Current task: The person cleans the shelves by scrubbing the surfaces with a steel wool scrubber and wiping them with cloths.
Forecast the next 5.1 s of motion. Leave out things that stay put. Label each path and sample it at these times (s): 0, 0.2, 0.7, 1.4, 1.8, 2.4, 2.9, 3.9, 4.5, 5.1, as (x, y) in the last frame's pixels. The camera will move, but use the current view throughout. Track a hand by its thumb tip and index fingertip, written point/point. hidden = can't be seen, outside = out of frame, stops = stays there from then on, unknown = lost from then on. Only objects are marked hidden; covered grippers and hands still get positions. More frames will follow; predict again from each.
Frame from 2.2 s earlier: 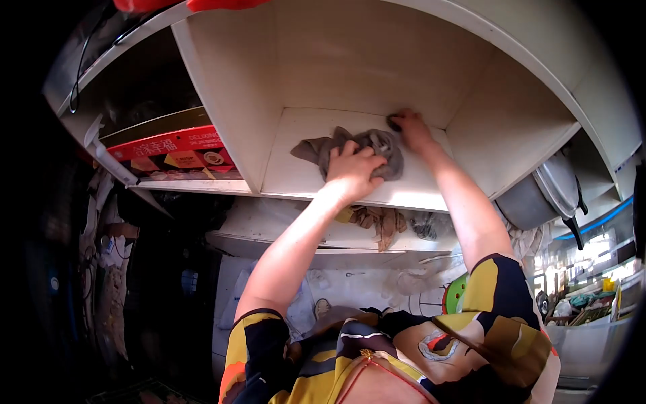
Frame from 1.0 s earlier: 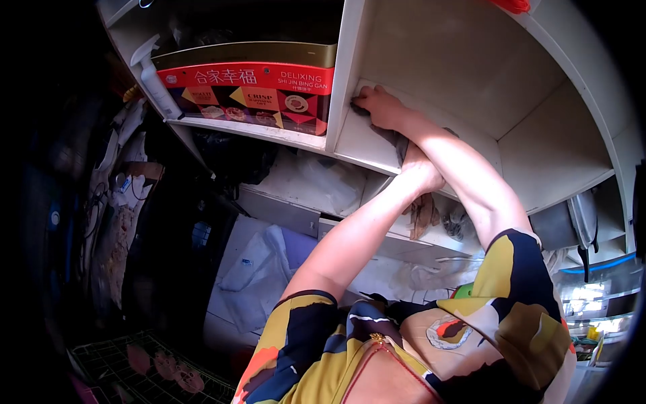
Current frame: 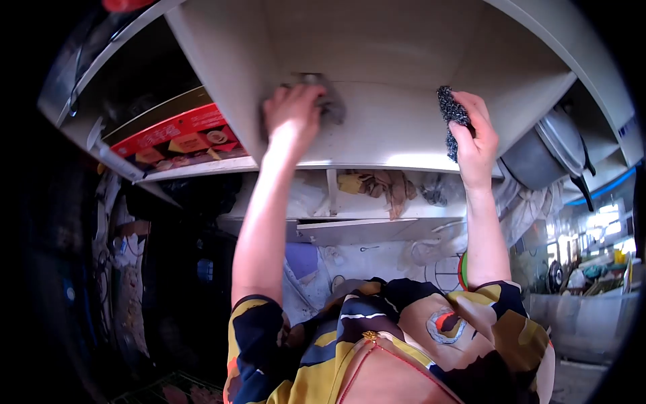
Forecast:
steel wool scrubber: (453, 119) (505, 168) (525, 204) (518, 199) (493, 180) (487, 187) (500, 205) (499, 203) (497, 192) (504, 199)
grey-brown cleaning rag: (308, 102) (305, 113) (435, 109) (403, 99) (425, 95) (302, 95) (362, 127) (301, 154) (221, 41) (238, 57)
left hand: (320, 114)/(322, 94) (324, 136)/(311, 104) (447, 124)/(440, 98) (412, 117)/(421, 102) (432, 111)/(434, 95) (310, 102)/(299, 90) (366, 143)/(361, 127) (298, 179)/(303, 159) (244, 60)/(259, 28) (256, 74)/(250, 59)
right hand: (455, 125)/(451, 99) (504, 173)/(508, 151) (525, 212)/(530, 192) (519, 209)/(521, 189) (498, 194)/(496, 175) (491, 198)/(490, 177) (501, 213)/(501, 195) (504, 212)/(502, 193) (499, 201)/(498, 182) (505, 207)/(504, 188)

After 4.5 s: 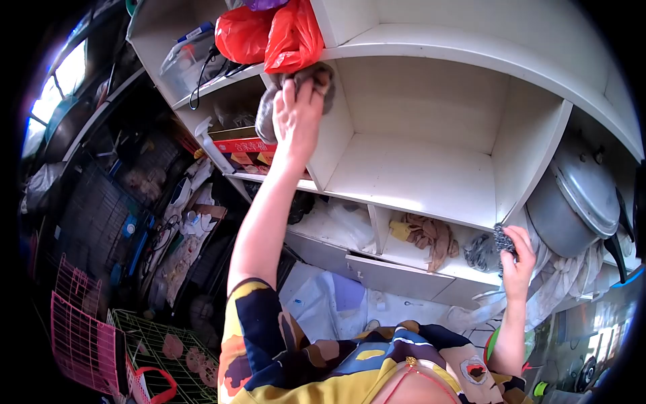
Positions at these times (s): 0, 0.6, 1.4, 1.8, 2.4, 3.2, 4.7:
steel wool scrubber: (504, 243) (517, 255) (534, 269) (559, 205) (504, 75) (484, 66) (557, 156)
grey-brown cleaning rag: (295, 97) (312, 107) (366, 95) (394, 91) (382, 129) (345, 147) (362, 97)
left hand: (308, 111)/(318, 91) (323, 121)/(321, 109) (337, 53)/(337, 38) (384, 94)/(388, 69) (374, 143)/(375, 112) (343, 162)/(338, 130) (356, 125)/(360, 94)
right hand: (506, 254)/(505, 233) (517, 264)/(518, 243) (533, 281)/(537, 262) (553, 223)/(565, 198) (504, 92)/(503, 63) (487, 76)/(494, 61) (561, 154)/(571, 149)

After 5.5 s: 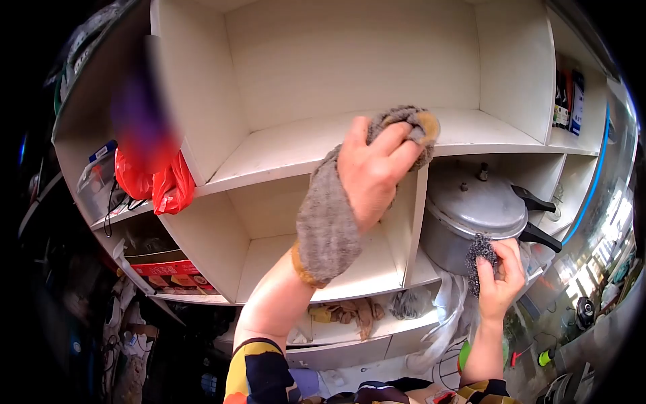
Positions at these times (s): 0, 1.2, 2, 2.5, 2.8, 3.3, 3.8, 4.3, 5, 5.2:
steel wool scrubber: (482, 259) (393, 294) (468, 351) hidden hidden hidden hidden hidden (493, 357) (493, 357)
grey-brown cleaning rag: (353, 187) (329, 281) (469, 330) (492, 353) (498, 362) (488, 353) stops
white terry cloth: hidden hidden (519, 270) (519, 270) (519, 270) (519, 270) (519, 270) (516, 267) (509, 350) (501, 345)
left hand: (385, 152)/(412, 140) (325, 271)/(329, 254) (488, 332)/(487, 314) (465, 350)/(473, 335) (450, 350)/(460, 340) (477, 346)/(483, 337) (486, 343)/(488, 335) (486, 345)/(486, 336) (487, 351)/(493, 339) (497, 351)/(495, 326)
right hand: (481, 258)/(490, 245) (394, 287)/(396, 278) (480, 325)/(469, 322) (508, 341)/(501, 337) (515, 350)/(510, 350) (487, 363)/(495, 352) (504, 336)/(509, 328) (512, 280)/(512, 272) (521, 338)/(512, 334) (501, 345)/(491, 340)

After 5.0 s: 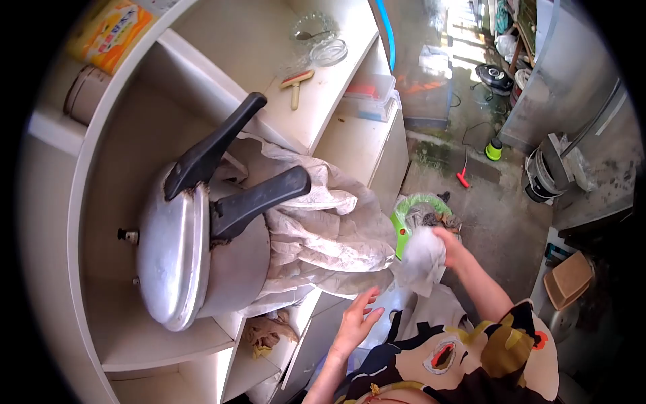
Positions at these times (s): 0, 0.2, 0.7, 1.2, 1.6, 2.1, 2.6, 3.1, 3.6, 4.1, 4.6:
white terry cloth: (421, 260) (375, 324) (275, 402) (302, 382) (329, 339) (330, 329) (300, 359) (299, 364) (244, 391) (251, 387) (303, 346)
tan fluffy towel: (270, 331) (270, 331) (270, 331) (270, 331) (267, 331) (288, 313) (263, 357) (261, 396) outside (128, 383) (105, 272)
left hand: (380, 312)/(377, 290) (370, 343)/(352, 299) outside/(264, 378) (304, 400)/(275, 386) (278, 348)/(262, 348) (262, 320)/(253, 321) (245, 374)/(237, 361) outside unknown
right hand: (428, 231)/(412, 234) (379, 317)/(364, 312) outside/(283, 398) (301, 364)/(298, 366) (322, 328)/(319, 331) (322, 323)/(327, 318) (289, 352)/(293, 347) (284, 356)/(288, 364) (226, 386)/(227, 386) (244, 379)/(233, 375) (307, 337)/(280, 328)

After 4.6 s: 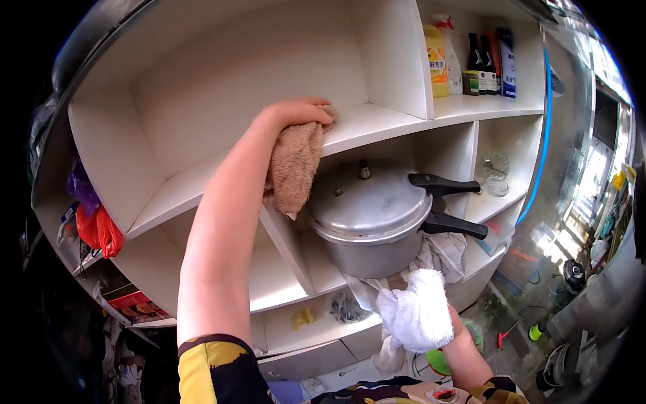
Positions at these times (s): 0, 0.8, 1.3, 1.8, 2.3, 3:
white terry cloth: (417, 311) (436, 296) (370, 288) (363, 300) (319, 281) (270, 227)
tan fluffy towel: (297, 157) (368, 159) (200, 250) (273, 213) (278, 274) (259, 211)
left hand: (330, 123)/(330, 106) (382, 130)/(397, 111) (197, 263)/(185, 233) (275, 237)/(268, 217) (255, 278)/(247, 258) (243, 181)/(240, 173)
right hand: (428, 305)/(411, 292) (423, 291)/(411, 277) (352, 291)/(344, 266) (350, 299)/(337, 276) (335, 266)/(320, 255) (262, 239)/(263, 226)

